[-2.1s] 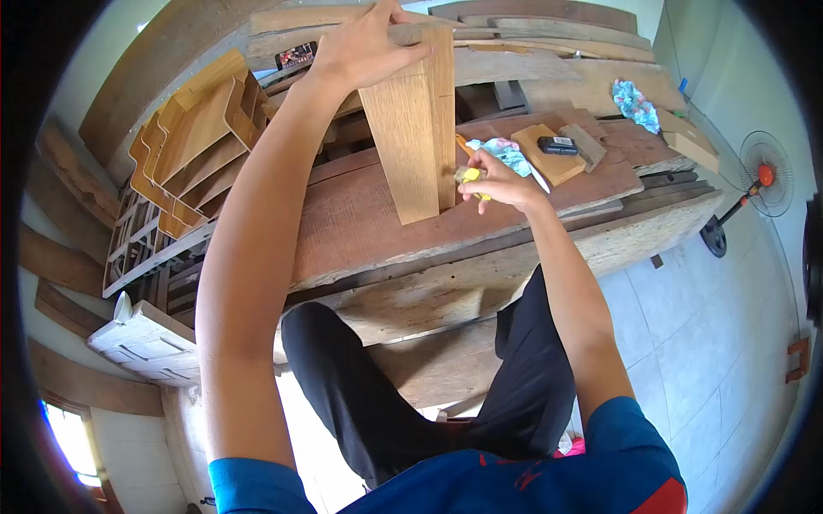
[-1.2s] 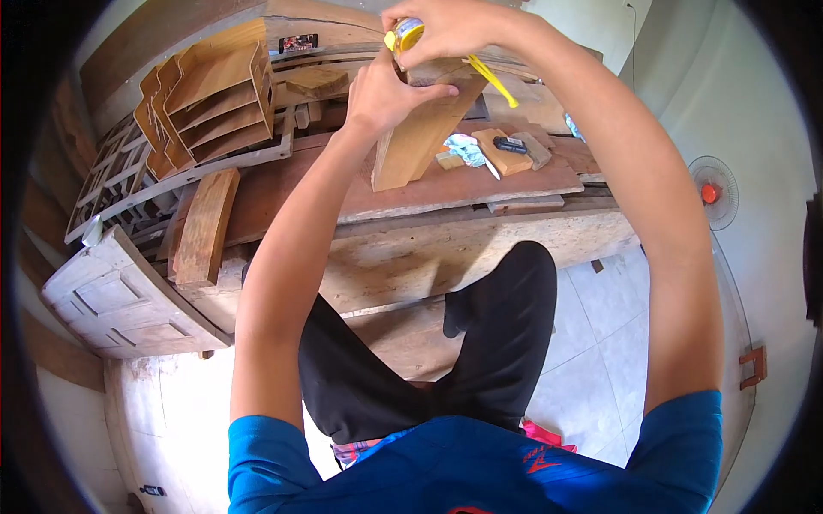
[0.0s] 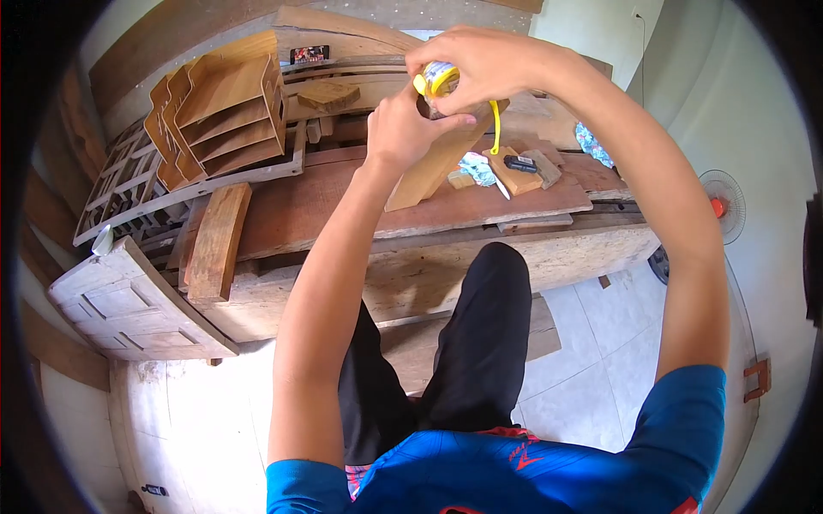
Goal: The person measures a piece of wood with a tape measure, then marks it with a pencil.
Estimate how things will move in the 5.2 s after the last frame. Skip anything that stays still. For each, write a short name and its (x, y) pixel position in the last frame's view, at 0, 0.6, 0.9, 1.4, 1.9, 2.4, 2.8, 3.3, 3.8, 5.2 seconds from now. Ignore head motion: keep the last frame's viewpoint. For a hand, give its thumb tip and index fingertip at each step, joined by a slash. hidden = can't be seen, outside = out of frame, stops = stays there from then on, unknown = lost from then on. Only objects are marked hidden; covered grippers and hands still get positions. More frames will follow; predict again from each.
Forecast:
light brown wooden board: (433, 163) (430, 165) (437, 162) (442, 154) (456, 140) (454, 146) (453, 144) (452, 142) (446, 141) (442, 138)
yellow tape measure: (437, 80) (453, 79) (458, 79) (510, 81) (528, 88) (535, 104) (535, 103) (535, 102) (546, 99) (520, 87)
left hand: (473, 125)/(426, 95) (461, 122)/(420, 70) (444, 125)/(426, 89) (427, 135)/(412, 102) (432, 126)/(424, 97) (428, 132)/(418, 100) (414, 106)/(416, 100) (420, 110)/(417, 96) (411, 108)/(407, 96) (442, 87)/(420, 76)
right hand: (442, 105)/(431, 84) (453, 104)/(443, 80) (451, 107)/(445, 82) (501, 110)/(499, 90) (514, 111)/(513, 89) (518, 121)/(523, 100) (516, 121)/(523, 99) (516, 120)/(523, 99) (528, 117)/(533, 97) (501, 104)/(515, 85)

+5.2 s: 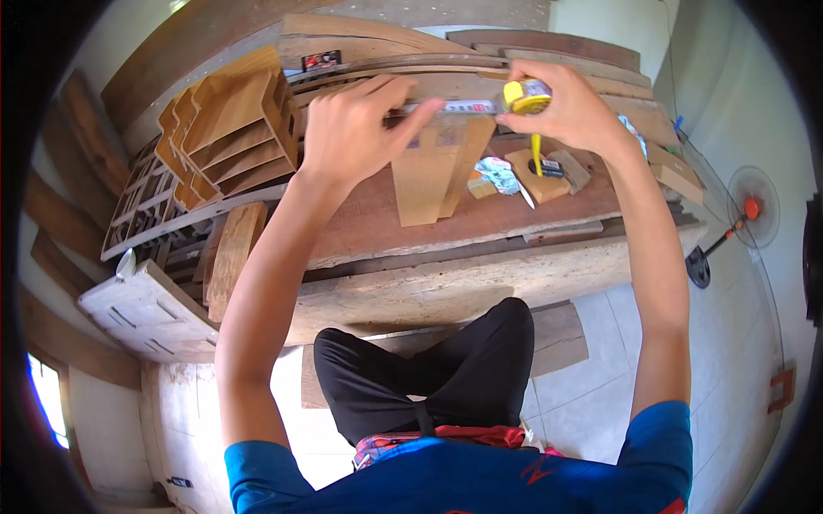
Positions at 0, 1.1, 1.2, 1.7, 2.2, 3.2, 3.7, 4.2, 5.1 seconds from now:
light brown wooden board: (435, 167) (408, 171) (401, 172) (367, 184) (364, 180) (364, 179) (369, 208) (427, 221) (418, 197)
yellow tape measure: (525, 96) (480, 107) (460, 121) (461, 194) (464, 205) (459, 210) (513, 171) (504, 165) (521, 135)
left hand: (429, 108)/(404, 96) (418, 145)/(394, 98) (403, 151)/(378, 105) (334, 174)/(313, 132) (335, 166)/(312, 128) (327, 150)/(303, 119) (339, 193)/(306, 154) (444, 197)/(415, 146) (460, 165)/(431, 122)
right hand: (502, 120)/(519, 95) (452, 132)/(467, 111) (434, 148)/(446, 127) (451, 208)/(454, 186) (452, 218)/(455, 200) (448, 221)/(448, 203) (494, 190)/(499, 161) (476, 189)/(494, 147) (491, 151)/(500, 117)

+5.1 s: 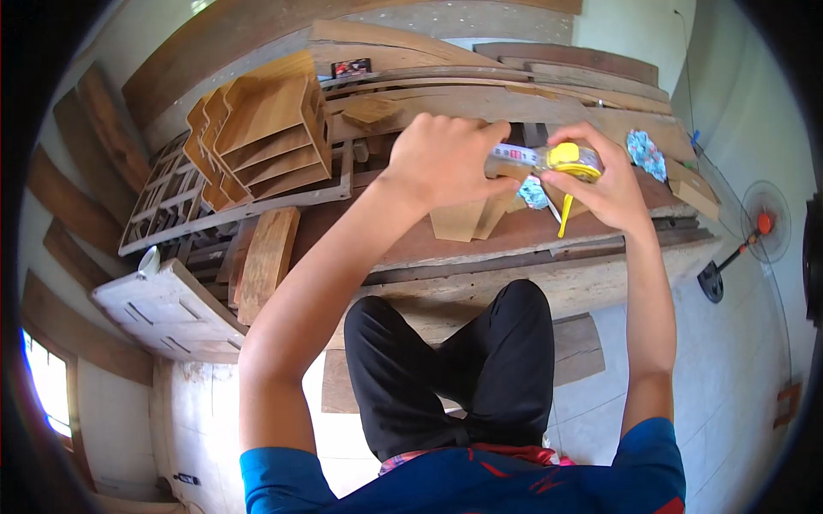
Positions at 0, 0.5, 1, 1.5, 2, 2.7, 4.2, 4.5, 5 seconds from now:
light brown wooden board: (473, 213) (471, 202) (483, 198) (514, 157) (462, 178) (423, 162) (371, 187) stops
yellow tape measure: (572, 162) (557, 173) (554, 183) (552, 176) (506, 185) (464, 194) (463, 221) stops
left hand: (514, 186)/(487, 142) (497, 180)/(446, 131) (506, 168)/(468, 117) (517, 152)/(505, 117) (466, 144)/(455, 125) (444, 170)/(401, 134) (296, 150)/(296, 141) (298, 150)/(301, 143) (297, 149)/(297, 133)
right hand: (546, 176)/(554, 144) (533, 181)/(549, 151) (539, 190)/(558, 161) (533, 183)/(555, 154) (485, 196)/(507, 162) (446, 202)/(460, 174) (458, 225)/(462, 211) (457, 225)/(461, 209) (454, 225)/(455, 209)

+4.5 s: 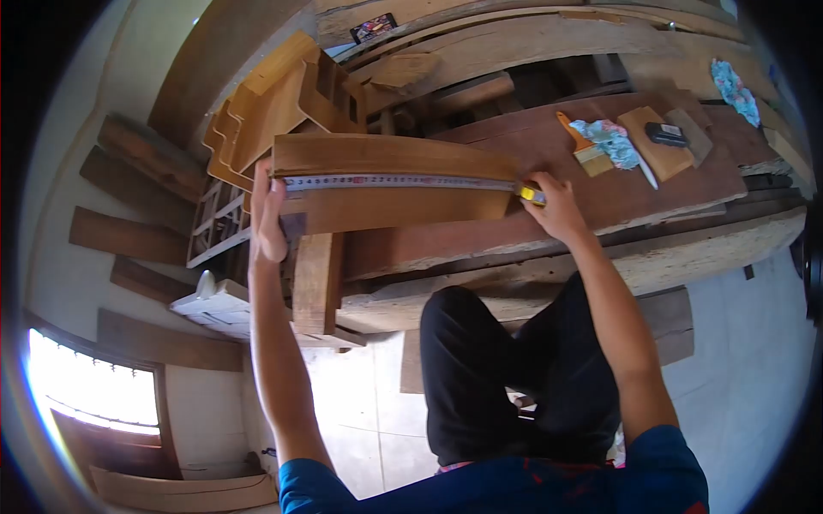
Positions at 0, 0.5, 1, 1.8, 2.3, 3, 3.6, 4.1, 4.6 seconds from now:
light brown wooden board: (390, 184) (394, 184) (391, 188) (398, 188) (389, 193) (394, 189) (391, 189) (387, 161) (397, 168)
yellow tape measure: (531, 194) (529, 190) (528, 191) (528, 193) (531, 194) (533, 196) (529, 196) (565, 195) (628, 266)
left hand: (276, 178)/(288, 159) (274, 178)/(281, 148) (271, 188)/(284, 148) (266, 181)/(281, 153) (264, 182)/(278, 154) (267, 180)/(285, 155) (253, 182)/(272, 166) (266, 124)/(287, 114) (334, 99)/(322, 97)
right hand: (526, 201)/(530, 179) (524, 200)/(523, 178) (524, 199)/(524, 179) (523, 200)/(523, 176) (526, 200)/(526, 176) (512, 204)/(527, 185) (519, 201)/(524, 187) (575, 171)/(558, 182) (621, 256)/(631, 214)

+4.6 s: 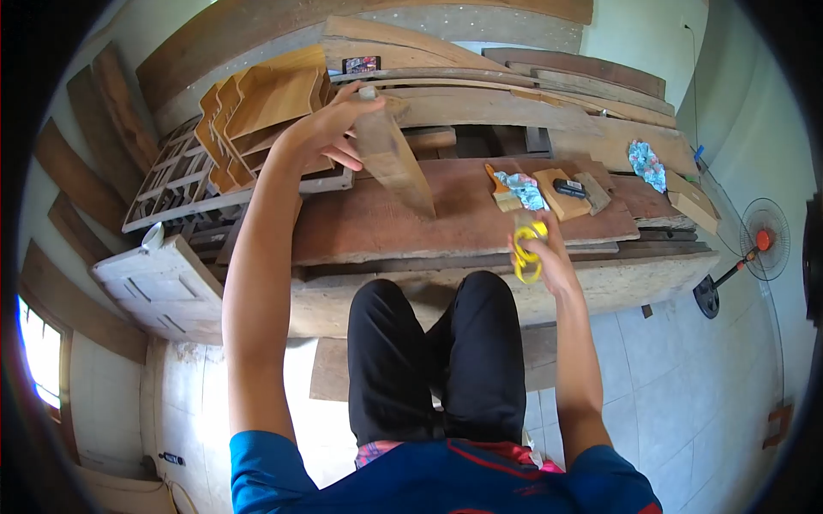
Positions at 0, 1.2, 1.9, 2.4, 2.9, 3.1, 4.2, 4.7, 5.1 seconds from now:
light brown wooden board: (392, 154) (388, 172) (389, 158) (392, 156) (385, 152) (380, 150) (312, 226) stops
yellow tape measure: (527, 247) (457, 161) (458, 153) (451, 152) (442, 178) (433, 191) (424, 213) stops
left hand: (384, 98)/(356, 97) (370, 126)/(336, 147) (379, 108)/(337, 119) (377, 109)/(350, 127) (358, 102)/(348, 111) (334, 96)/(341, 98) (206, 242)/(218, 226) (210, 243)/(227, 225) (207, 244)/(224, 222)
right hand: (522, 237)/(530, 215) (434, 173)/(440, 147) (433, 160)/(449, 149) (425, 158)/(441, 147) (423, 185)/(435, 176) (417, 199)/(427, 189) (416, 220)/(418, 207) stops

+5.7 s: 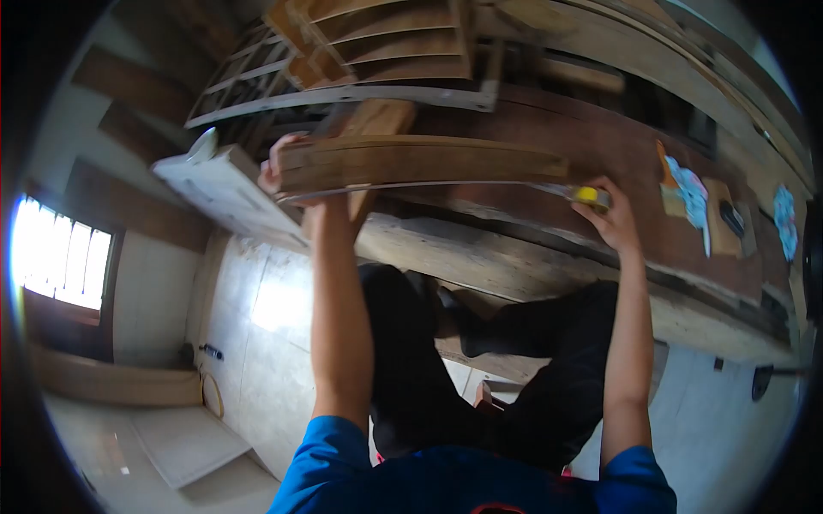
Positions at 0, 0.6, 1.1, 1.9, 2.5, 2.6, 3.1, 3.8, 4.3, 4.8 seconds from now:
light brown wooden board: (424, 162) (422, 157) (476, 132) (554, 99) (618, 150) (628, 146) (541, 124) (514, 137) (488, 137) (469, 134)
yellow tape measure: (592, 197) (616, 187) (634, 175) (685, 108) (674, 155) (678, 169) (638, 197) (601, 182) (597, 192) (597, 189)
left hand: (259, 175)/(283, 144) (258, 168)/(280, 136) (249, 129)/(329, 94) outside/(481, 22) (643, 117)/(615, 62) (622, 79)/(617, 43) (592, 136)/(579, 56) (384, 43)/(382, 10) (307, 61)/(336, 45) (298, 71)/(325, 62)
right hand: (572, 206)/(584, 191) (598, 187)/(612, 180) (617, 167)/(629, 163) (644, 124)/(669, 75) (623, 165)/(666, 115) (626, 174)/(681, 127) (588, 200)/(660, 147) (588, 188)/(597, 171) (585, 196)/(589, 177) (585, 192)/(590, 174)

